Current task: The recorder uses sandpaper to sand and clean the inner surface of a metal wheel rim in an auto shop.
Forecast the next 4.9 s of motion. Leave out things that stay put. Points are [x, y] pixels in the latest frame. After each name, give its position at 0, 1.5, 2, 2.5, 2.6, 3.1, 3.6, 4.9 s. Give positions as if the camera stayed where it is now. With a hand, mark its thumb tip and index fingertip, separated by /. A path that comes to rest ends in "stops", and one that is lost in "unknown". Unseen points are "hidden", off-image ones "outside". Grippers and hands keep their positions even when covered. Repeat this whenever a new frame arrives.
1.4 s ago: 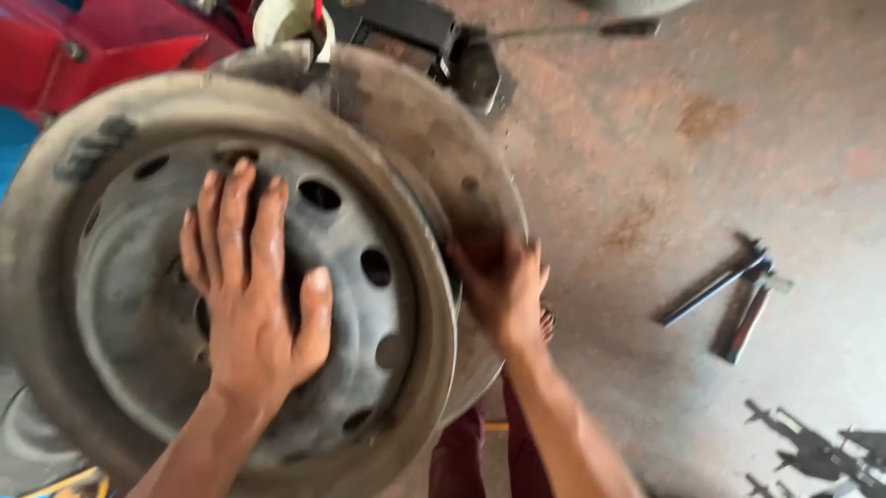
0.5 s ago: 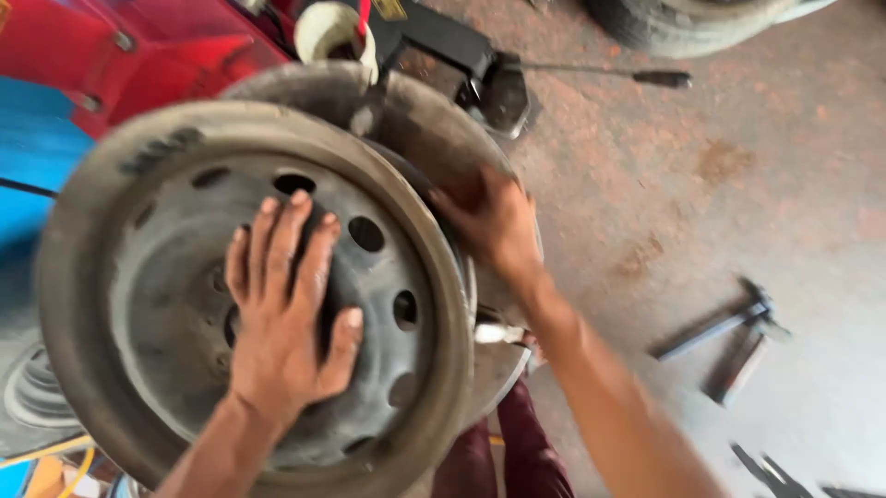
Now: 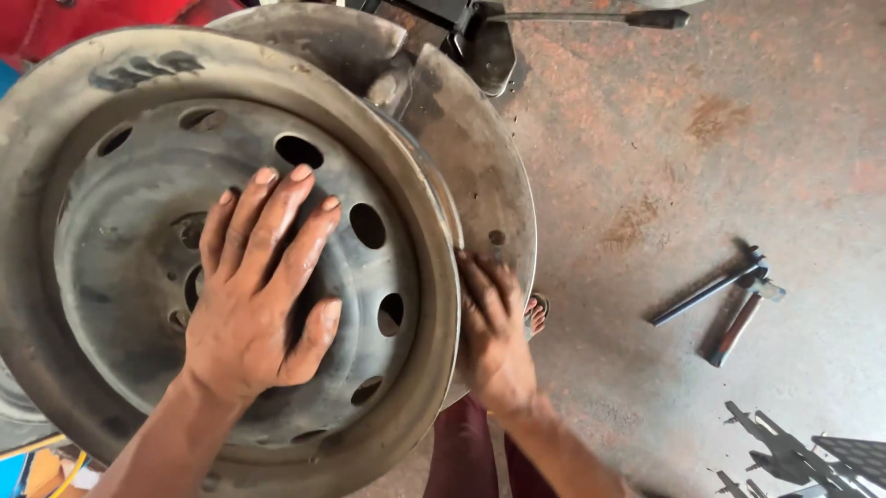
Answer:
steel wheel rim: [219, 266] [221, 258] [215, 258] [222, 273] [212, 251] [225, 236] [240, 217] [236, 225]
reddish-brown sandpaper piece: [482, 274] [480, 225] [483, 243] [479, 229] [470, 181] [494, 299] [494, 251] [487, 209]
left hand: [332, 288]/[326, 196] [303, 237]/[208, 142] [327, 262]/[262, 153] [325, 268]/[267, 164] [327, 272]/[270, 167] [314, 262]/[262, 160] [314, 260]/[261, 162] [310, 250]/[264, 159]
right hand: [446, 317]/[449, 264] [452, 275]/[448, 219] [453, 280]/[448, 225] [444, 269]/[445, 209] [446, 244]/[442, 192] [458, 306]/[487, 271] [475, 231]/[470, 222] [455, 218]/[466, 206]

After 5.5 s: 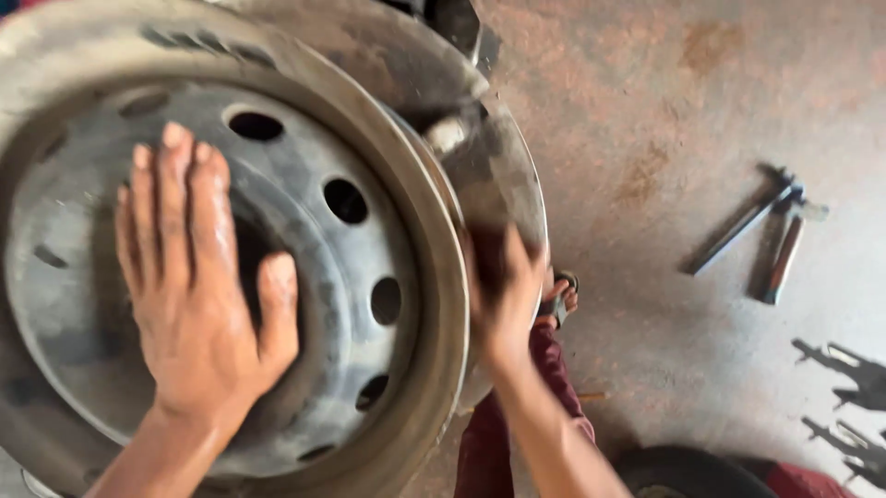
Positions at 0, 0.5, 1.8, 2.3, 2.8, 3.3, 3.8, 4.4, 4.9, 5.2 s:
steel wheel rim: [208, 263] [210, 301] [185, 263] [160, 249] [141, 254] [150, 258] [135, 263] [133, 266] [148, 262] [165, 250]
reddish-brown sandpaper piece: [489, 257] [483, 312] [464, 126] [491, 193] [411, 127] [448, 165] [454, 208] [454, 208] [432, 144] [458, 185]
left hand: [275, 255]/[202, 162] [278, 259]/[206, 171] [270, 249]/[200, 151] [263, 255]/[192, 163] [259, 266]/[192, 170] [181, 214]/[34, 144] [222, 212]/[88, 126] [225, 218]/[109, 129] [227, 210]/[116, 119] [231, 200]/[119, 106]
right hand: [454, 269]/[470, 246] [464, 285]/[476, 267] [436, 189]/[447, 170] [436, 208]/[443, 196] [406, 158]/[418, 152] [414, 167]/[432, 145] [423, 196]/[435, 179] [416, 194]/[429, 170] [416, 182]/[433, 160] [433, 197]/[440, 176]

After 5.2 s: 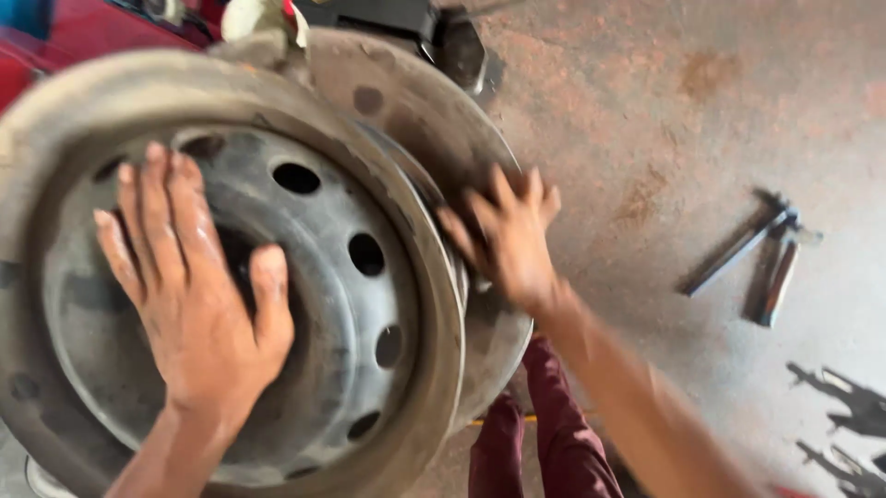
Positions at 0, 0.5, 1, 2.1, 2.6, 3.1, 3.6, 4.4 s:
steel wheel rim: [215, 288] [223, 301] [215, 314] [206, 315] [178, 299] [170, 297] [170, 286] [170, 303]
reddish-brown sandpaper piece: [473, 214] [490, 303] [501, 330] [481, 247] [474, 250] [414, 139] [455, 201] [477, 252]
left hand: [272, 244]/[179, 161] [275, 244]/[180, 163] [262, 239]/[174, 160] [254, 236]/[161, 156] [243, 235]/[155, 155] [239, 247]/[155, 170] [235, 241]/[155, 167] [239, 251]/[155, 174]
right hand: [449, 226]/[457, 205] [463, 314]/[483, 287] [476, 328]/[487, 313] [454, 237]/[467, 222] [440, 231]/[457, 220] [424, 175]/[435, 140] [428, 198]/[427, 177] [464, 258]/[472, 241]

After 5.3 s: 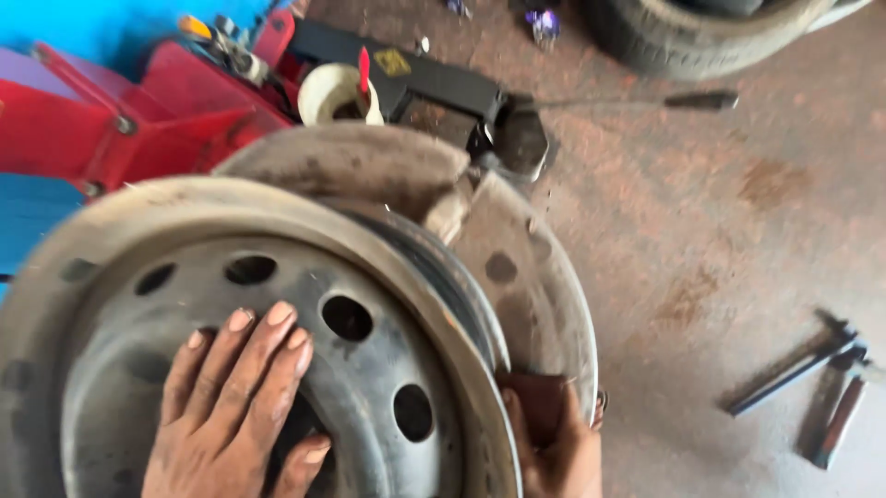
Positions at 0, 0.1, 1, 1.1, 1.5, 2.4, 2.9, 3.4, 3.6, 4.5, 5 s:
steel wheel rim: [252, 415] [240, 420] [210, 409] [224, 406] [216, 417] [206, 380] [200, 370] [194, 360] [207, 392] [230, 369] [242, 358]
reddish-brown sandpaper piece: [537, 404] [539, 412] [488, 272] [487, 256] [516, 334] [616, 309] [562, 225] [545, 250] [552, 307] [650, 297] outside
left hand: [322, 429]/[297, 337] [318, 434]/[283, 335] [259, 321]/[156, 255] [256, 302]/[152, 258] [248, 308]/[162, 264] [267, 353]/[174, 312] unknown
right hand: [508, 399]/[512, 381] [505, 404]/[512, 388] [473, 278]/[497, 249] [455, 281]/[464, 258] [477, 324]/[483, 288] [601, 311]/[596, 298] [565, 247]/[556, 223] [532, 258]/[549, 207] [534, 310]/[537, 286] [656, 271]/[665, 227] outside

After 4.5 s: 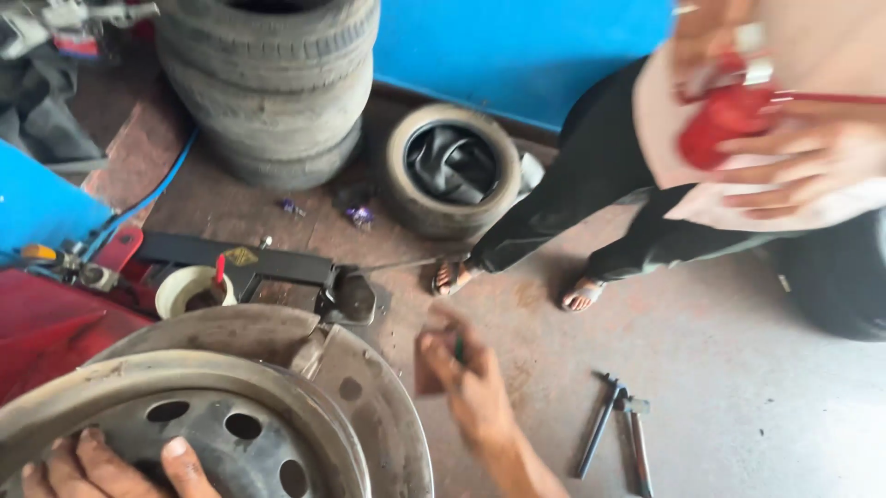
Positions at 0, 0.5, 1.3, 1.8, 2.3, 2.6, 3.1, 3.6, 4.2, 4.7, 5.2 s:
reddish-brown sandpaper piece: [435, 364] [525, 255] [470, 290] [395, 459] [392, 440] [377, 410] [349, 366] [374, 386] [349, 373] [376, 410] [375, 421]
right hand: [428, 346]/[434, 318] [519, 240]/[545, 204] [482, 273]/[462, 260] [378, 455]/[378, 449] [358, 422]/[373, 388] [344, 410]/[355, 390] [334, 390]/[343, 368] [354, 416]/[359, 399] [339, 397]/[357, 370] [350, 411]/[376, 377] [348, 422]/[371, 389]

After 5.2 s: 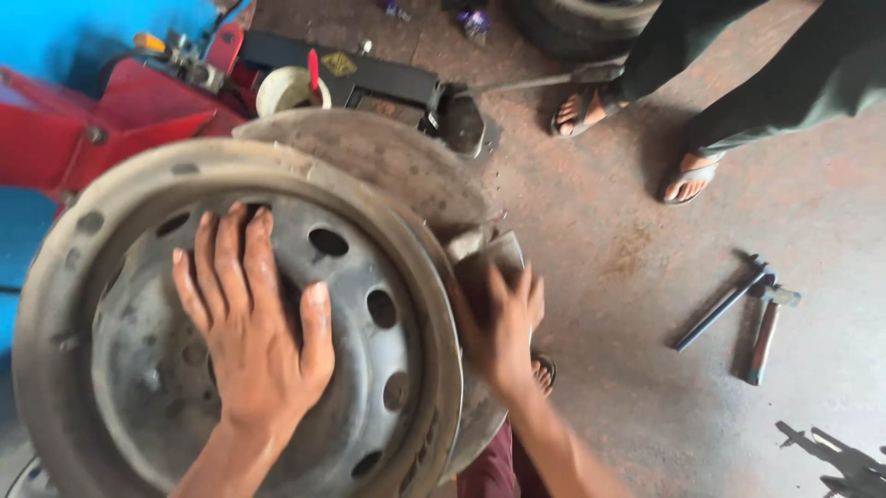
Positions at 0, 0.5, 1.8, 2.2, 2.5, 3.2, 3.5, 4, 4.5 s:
steel wheel rim: [235, 346] [244, 360] [247, 356] [248, 349] [246, 357] [251, 341] [252, 350] [261, 349] [248, 350]
reddish-brown sandpaper piece: [478, 284] [514, 355] [482, 289] [480, 290] [482, 311] [488, 320] [488, 338] [493, 310] [488, 308]
right hand: [449, 279]/[476, 250] [486, 349]/[489, 332] [444, 344]/[443, 283] [452, 344]/[446, 286] [459, 349]/[447, 295] [451, 375]/[452, 319] [461, 360]/[459, 327] [465, 310]/[475, 306] [460, 289]/[477, 286]

